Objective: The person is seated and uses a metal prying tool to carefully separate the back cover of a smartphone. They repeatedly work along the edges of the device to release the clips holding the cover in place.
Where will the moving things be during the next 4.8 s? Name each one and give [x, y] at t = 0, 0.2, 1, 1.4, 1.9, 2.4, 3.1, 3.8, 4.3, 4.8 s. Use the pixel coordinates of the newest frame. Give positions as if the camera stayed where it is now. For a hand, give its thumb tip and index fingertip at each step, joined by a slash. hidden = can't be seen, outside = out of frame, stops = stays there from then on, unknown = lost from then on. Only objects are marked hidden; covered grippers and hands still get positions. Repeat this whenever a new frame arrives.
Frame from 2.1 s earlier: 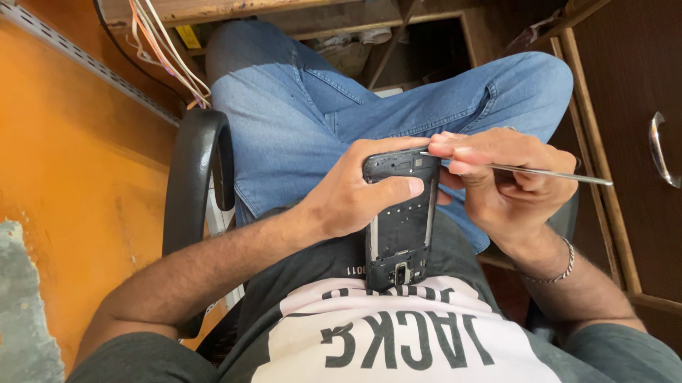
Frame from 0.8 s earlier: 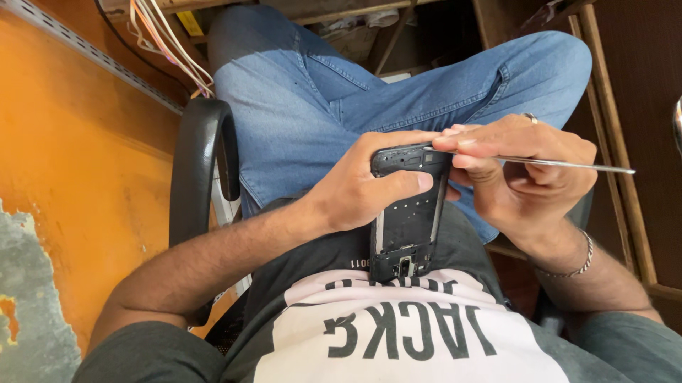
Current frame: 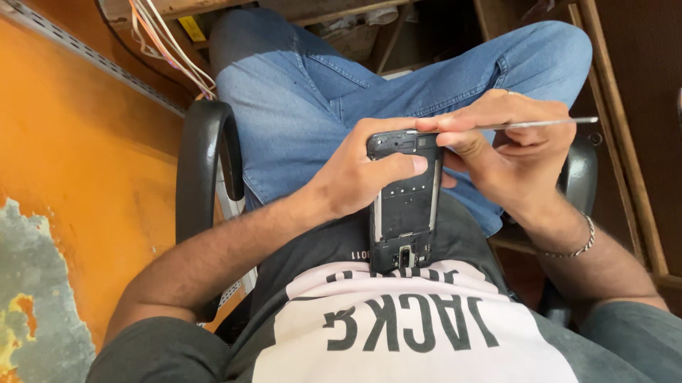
metal tweezers (prying tool): [503, 126] [509, 118] [522, 140] [516, 130] [514, 131] [502, 149] [507, 131] [487, 154] [504, 138] [501, 148]
left hand: [421, 161]/[451, 133] [423, 160]/[456, 135] [425, 169]/[454, 135] [425, 170]/[452, 143] [423, 168]/[453, 137] [424, 169]/[446, 151] [426, 165]/[453, 147] [427, 169]/[446, 151] [428, 169]/[452, 154] [426, 174]/[442, 155]
right hand: [441, 128]/[447, 121] [450, 122]/[454, 118] [451, 135]/[459, 127] [451, 138]/[452, 128] [453, 134]/[458, 126] [437, 145]/[445, 131] [440, 133]/[450, 125] [420, 147]/[433, 137] [441, 141]/[451, 133] [433, 143]/[443, 137]

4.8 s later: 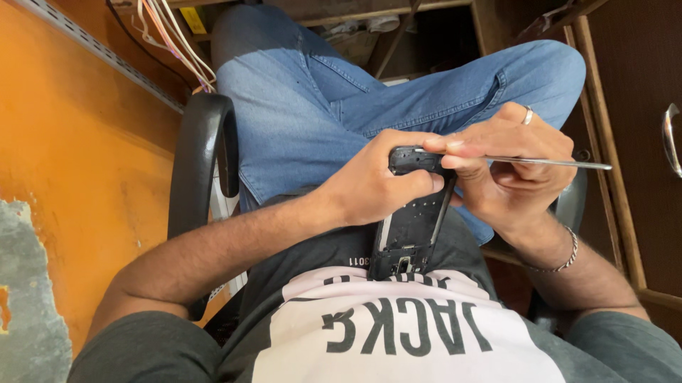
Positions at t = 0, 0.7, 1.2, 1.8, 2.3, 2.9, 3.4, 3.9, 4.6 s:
metal tweezers (prying tool): [514, 160] [519, 147] [512, 152] [500, 158] [512, 154] [518, 150] [510, 153] [498, 151] [505, 156]
left hand: [434, 182]/[450, 164] [440, 177]/[466, 162] [439, 179]/[452, 166] [438, 180]/[450, 169] [436, 180]/[449, 167] [436, 180]/[450, 165] [437, 175]/[449, 157] [437, 175]/[444, 153] [436, 179]/[450, 168]
right hand: [446, 152]/[455, 145] [450, 146]/[462, 139] [439, 148]/[456, 141] [430, 150]/[442, 144] [442, 147]/[459, 144] [444, 147]/[458, 141] [439, 146]/[453, 141] [432, 145]/[445, 141] [437, 149]/[453, 144]

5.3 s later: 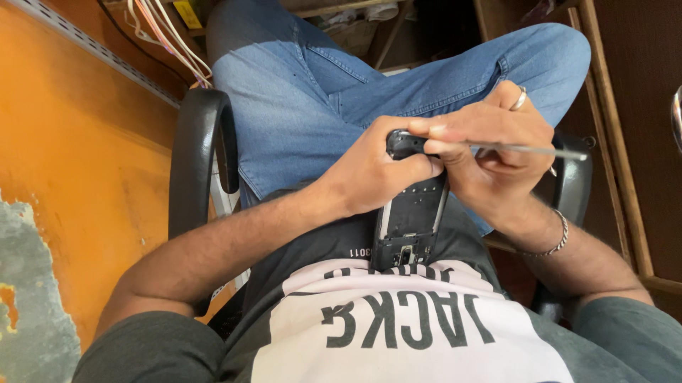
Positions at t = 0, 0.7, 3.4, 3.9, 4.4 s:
black opened smartphone: [411, 201] [420, 197] [442, 191] stops
metal tweezers (prying tool): [497, 146] [526, 137] [536, 114] [538, 107] [547, 113]
left hand: [438, 168]/[444, 160] [423, 141]/[426, 120] unknown
right hand: [427, 141]/[437, 133] [454, 136]/[463, 127] [479, 123]/[480, 111] [479, 119]/[478, 107] [487, 121]/[493, 110]

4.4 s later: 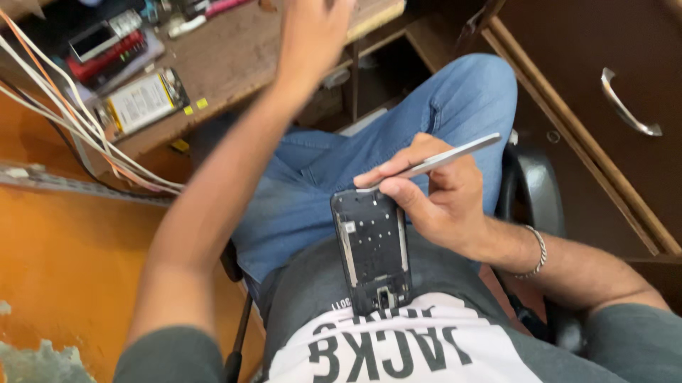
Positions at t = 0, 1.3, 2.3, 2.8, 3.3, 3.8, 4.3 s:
black opened smartphone: [372, 250] [346, 274] [342, 271] [339, 266] [356, 271] [356, 278] [349, 258]
metal tweezers (prying tool): [430, 163] [558, 188] hidden hidden [608, 189] [581, 150] [487, 208]
left hand: outside [341, 207]/[402, 253] [334, 200]/[390, 243] [336, 200]/[392, 266] [347, 213]/[401, 256] [354, 205]/[407, 260] [360, 204]/[394, 244]
right hand: [387, 184]/[388, 173] [478, 216]/[450, 183] unknown

